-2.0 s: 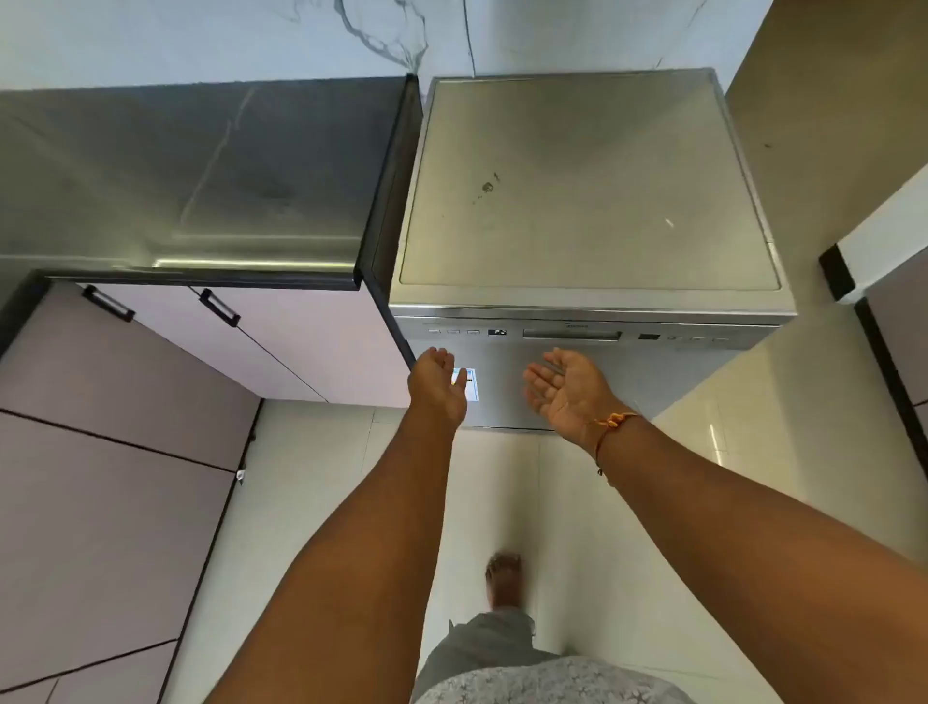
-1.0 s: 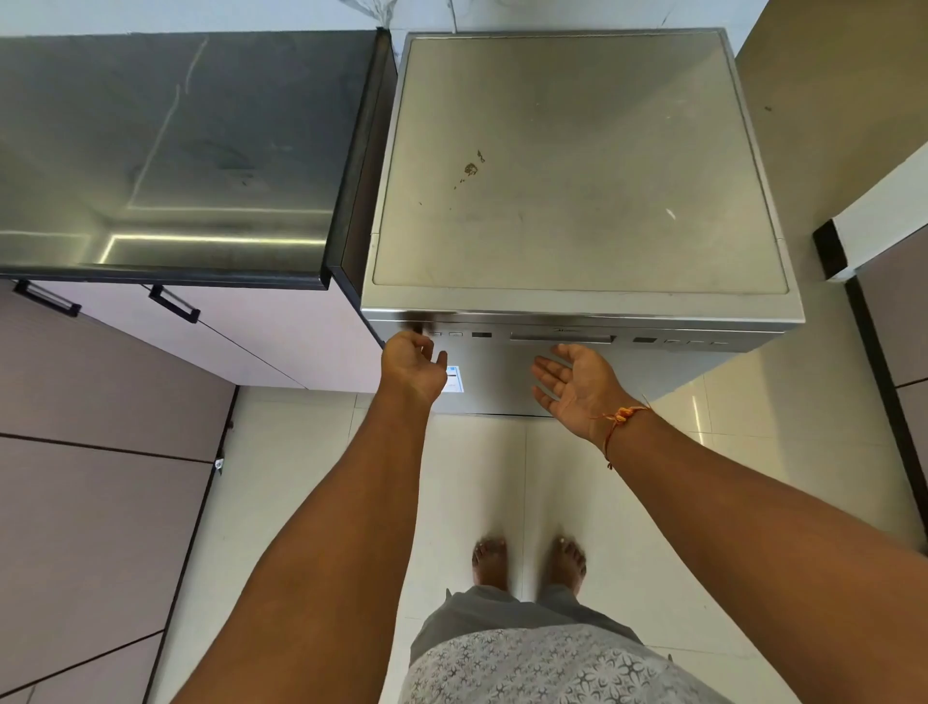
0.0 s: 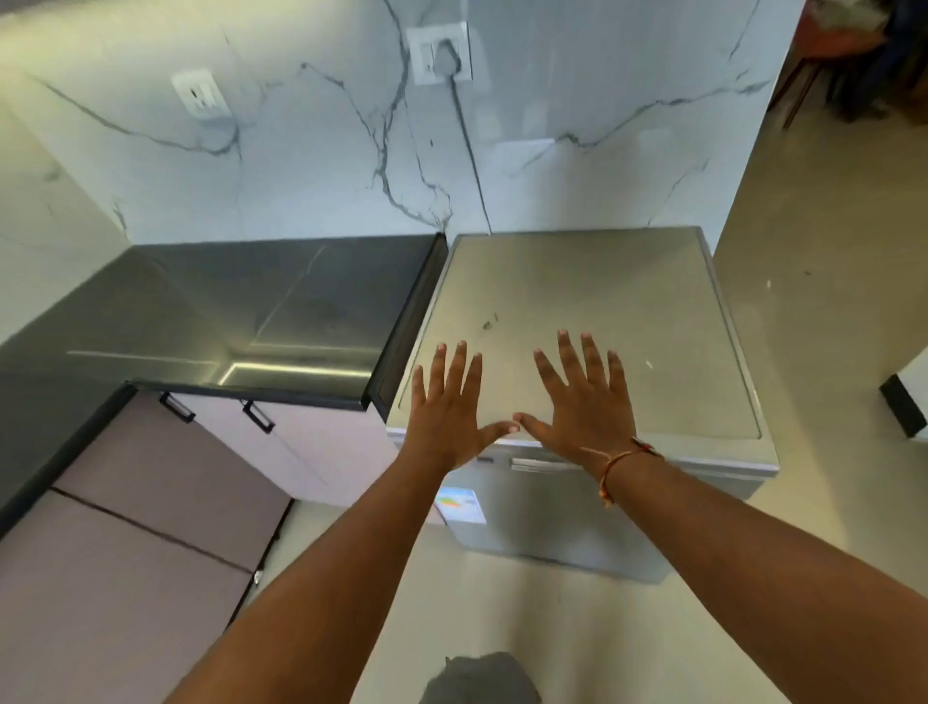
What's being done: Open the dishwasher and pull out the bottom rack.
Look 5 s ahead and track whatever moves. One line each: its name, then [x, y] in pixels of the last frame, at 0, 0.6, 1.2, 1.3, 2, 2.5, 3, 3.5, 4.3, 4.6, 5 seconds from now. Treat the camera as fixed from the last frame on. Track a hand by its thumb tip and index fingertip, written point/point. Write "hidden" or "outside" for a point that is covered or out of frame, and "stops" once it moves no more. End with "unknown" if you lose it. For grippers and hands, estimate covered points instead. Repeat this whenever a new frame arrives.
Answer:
stainless steel dishwasher door: [566, 515] [566, 515] [566, 515] [566, 515] [566, 515] [566, 515] [559, 492] [560, 492] [561, 508] [556, 546] [553, 581]
left hand: [512, 425]/[474, 357] [464, 126]/[431, 90] [462, 102]/[426, 48] [462, 100]/[426, 47] [511, 231]/[503, 222] [507, 448]/[540, 476] [485, 451]/[523, 469] [485, 434]/[526, 443] [488, 478]/[519, 493] [481, 533]/[509, 548] [515, 622]/[503, 590]
right hand: [519, 418]/[543, 359] [466, 143]/[485, 93] [453, 110]/[468, 67] [455, 112]/[470, 70] [529, 242]/[545, 218] [571, 458]/[561, 486] [611, 458]/[579, 455] [605, 444]/[573, 444] [585, 482]/[564, 502] [544, 516]/[562, 516] [541, 608]/[561, 569]

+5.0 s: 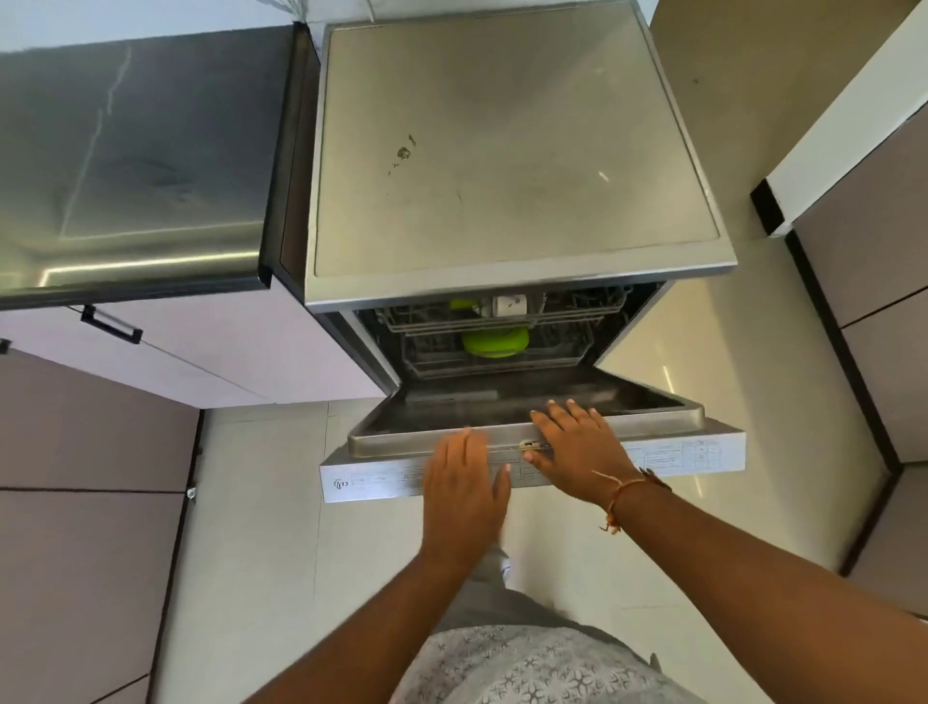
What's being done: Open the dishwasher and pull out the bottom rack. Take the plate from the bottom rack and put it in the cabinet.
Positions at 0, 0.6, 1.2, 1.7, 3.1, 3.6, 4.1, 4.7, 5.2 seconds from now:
stainless steel dishwasher door: [522, 421] [523, 481] [514, 498] [512, 496] [545, 547] stops
wire plate rack: [496, 351] [496, 351] [496, 351] [496, 351] [496, 351] [494, 334] [499, 379] [508, 409] [511, 440]
left hand: [509, 468]/[489, 443] [517, 611]/[504, 559] [518, 642]/[504, 622] [512, 643]/[496, 622] [485, 384]/[476, 362] [481, 361]/[482, 355] [482, 421]/[488, 417] [493, 483]/[499, 483] [497, 524]/[503, 523]
right hand: [525, 448]/[535, 408] [546, 610]/[548, 551] [531, 649]/[537, 614] [527, 637]/[533, 610] [522, 417]/[505, 415] [518, 411]/[503, 411] [511, 426]/[506, 422] [517, 475]/[513, 481] [525, 520]/[520, 522]

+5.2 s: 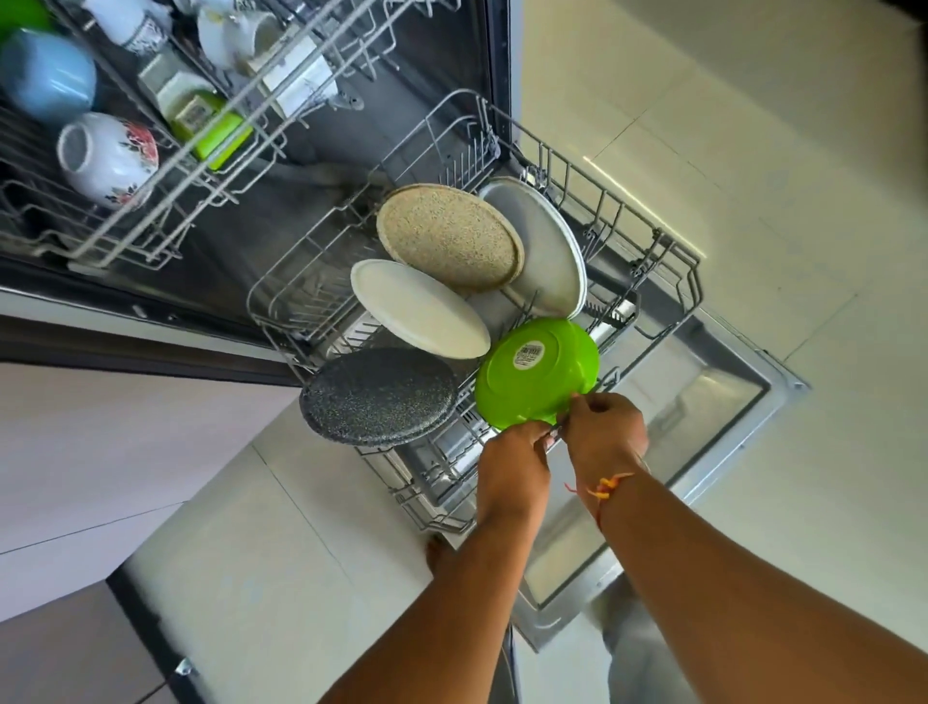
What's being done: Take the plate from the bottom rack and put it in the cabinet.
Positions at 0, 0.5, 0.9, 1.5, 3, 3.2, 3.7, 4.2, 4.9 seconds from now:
pink cabinet door with black handle: [116, 443] [116, 443] [116, 443] [116, 443] [137, 398] [133, 397] [182, 414] [192, 396] [302, 567]
left hand: [544, 432]/[552, 423] [519, 477]/[513, 450] [344, 642]/[354, 617] outside outside outside outside outside outside/[201, 653]
right hand: [578, 393]/[573, 403] [560, 404]/[564, 408] [394, 531]/[403, 538] outside outside outside outside outside [507, 698]/[484, 667]

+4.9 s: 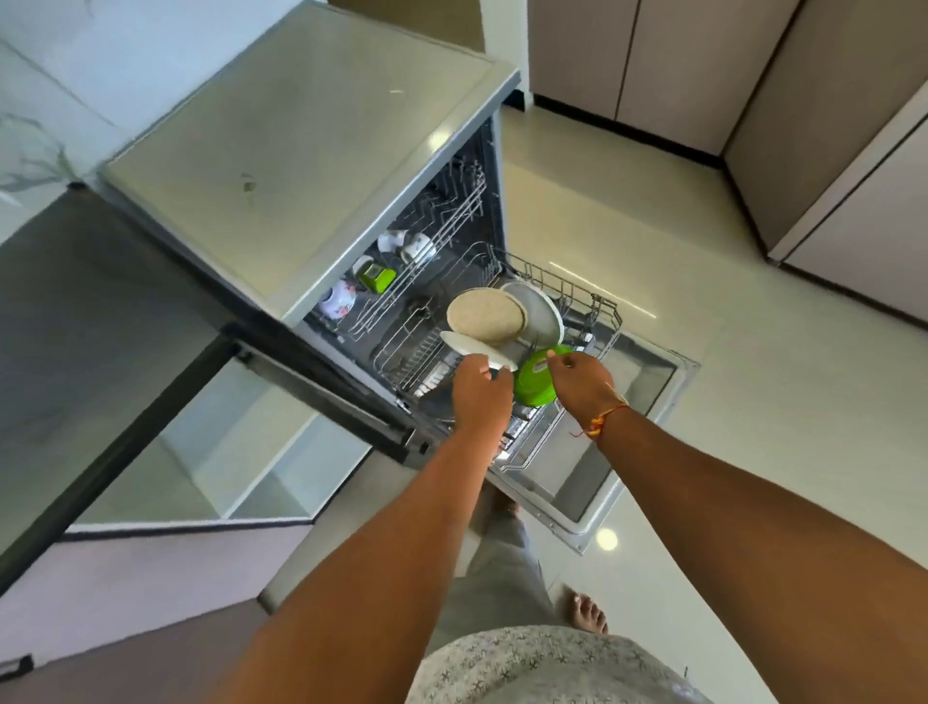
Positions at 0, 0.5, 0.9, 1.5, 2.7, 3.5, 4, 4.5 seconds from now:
beige speckled plate: [484, 315] [484, 315] [494, 312] [490, 308] [457, 592] [142, 594] [211, 495] [208, 454]
light grey rimmed plate: [534, 314] [534, 314] [534, 314] [523, 308] [571, 566] [196, 534] [240, 462] [252, 416]
left hand: [505, 370]/[492, 359] [483, 278]/[471, 287] [485, 296]/[469, 290] [481, 299]/[481, 294] [420, 588]/[415, 567] [139, 635]/[141, 624] [231, 512]/[228, 504] [241, 466]/[209, 466]
right hand: [549, 348]/[545, 372] [556, 289]/[554, 301] [538, 302]/[558, 305] [551, 301]/[547, 297] [632, 553]/[629, 568] [244, 538]/[247, 532] [279, 477]/[265, 467] [287, 434]/[270, 425]

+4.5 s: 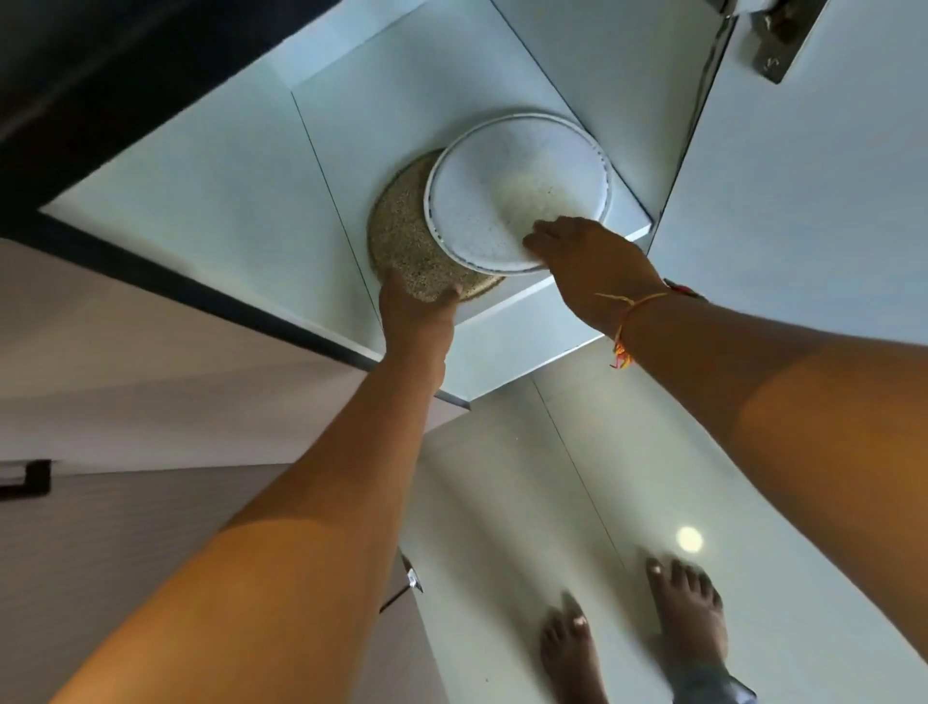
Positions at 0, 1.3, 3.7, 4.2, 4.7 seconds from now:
beige speckled plate: [423, 232] [383, 162] stops
light grey rimmed plate: [518, 193] [451, 98] stops
left hand: [457, 286]/[401, 261] [502, 343]/[470, 297] unknown
right hand: [564, 259]/[532, 229] [538, 304]/[567, 245] outside outside unknown

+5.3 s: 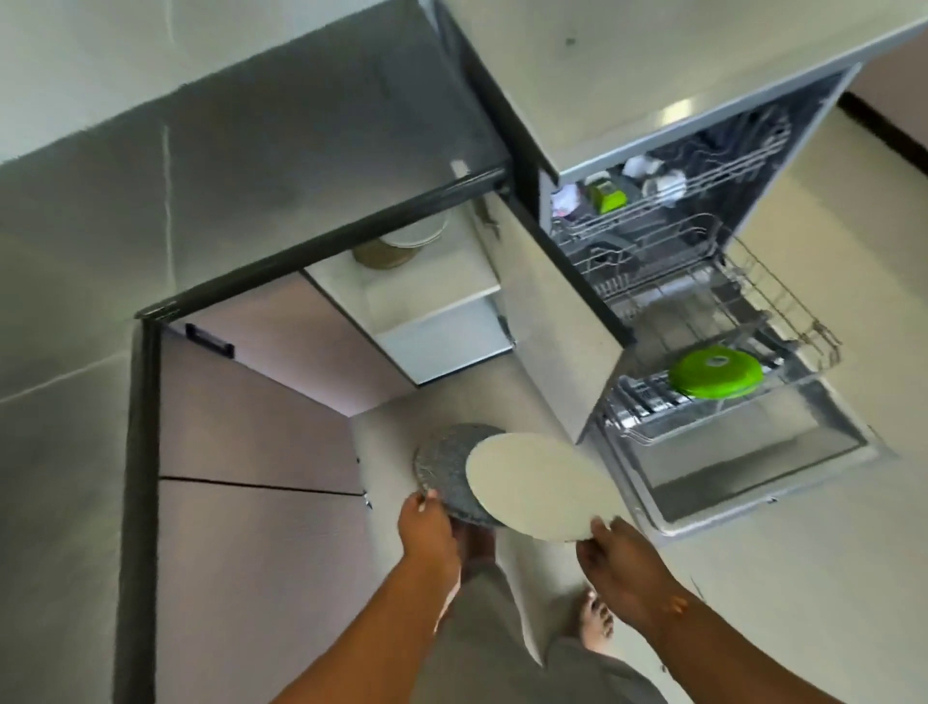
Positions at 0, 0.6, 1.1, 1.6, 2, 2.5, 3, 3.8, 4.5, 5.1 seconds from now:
cream white plate: [542, 486] [434, 301] [438, 265] stops
dark speckled plate: [461, 472] [386, 307] [401, 289] [396, 268] stops
green plastic plate: [715, 373] [715, 373] [715, 373] [715, 373] [715, 373] [715, 373] [715, 373] [715, 372] [709, 366] [754, 420]
left hand: [436, 494]/[445, 488] [381, 329]/[383, 324] [400, 296]/[394, 305] [418, 300]/[398, 287] [459, 374]/[445, 366] [576, 475]/[561, 486] [738, 437]/[709, 454] [709, 358]/[692, 373] [704, 353]/[701, 366] [739, 401]/[740, 406]
right hand: [593, 527]/[586, 517] [458, 320]/[465, 310] [441, 292]/[457, 295] [447, 305]/[470, 295] [459, 353]/[481, 343] [584, 456]/[603, 456] [786, 436]/[759, 452] [765, 357]/[751, 365] [746, 364]/[735, 378] [824, 391]/[805, 421]

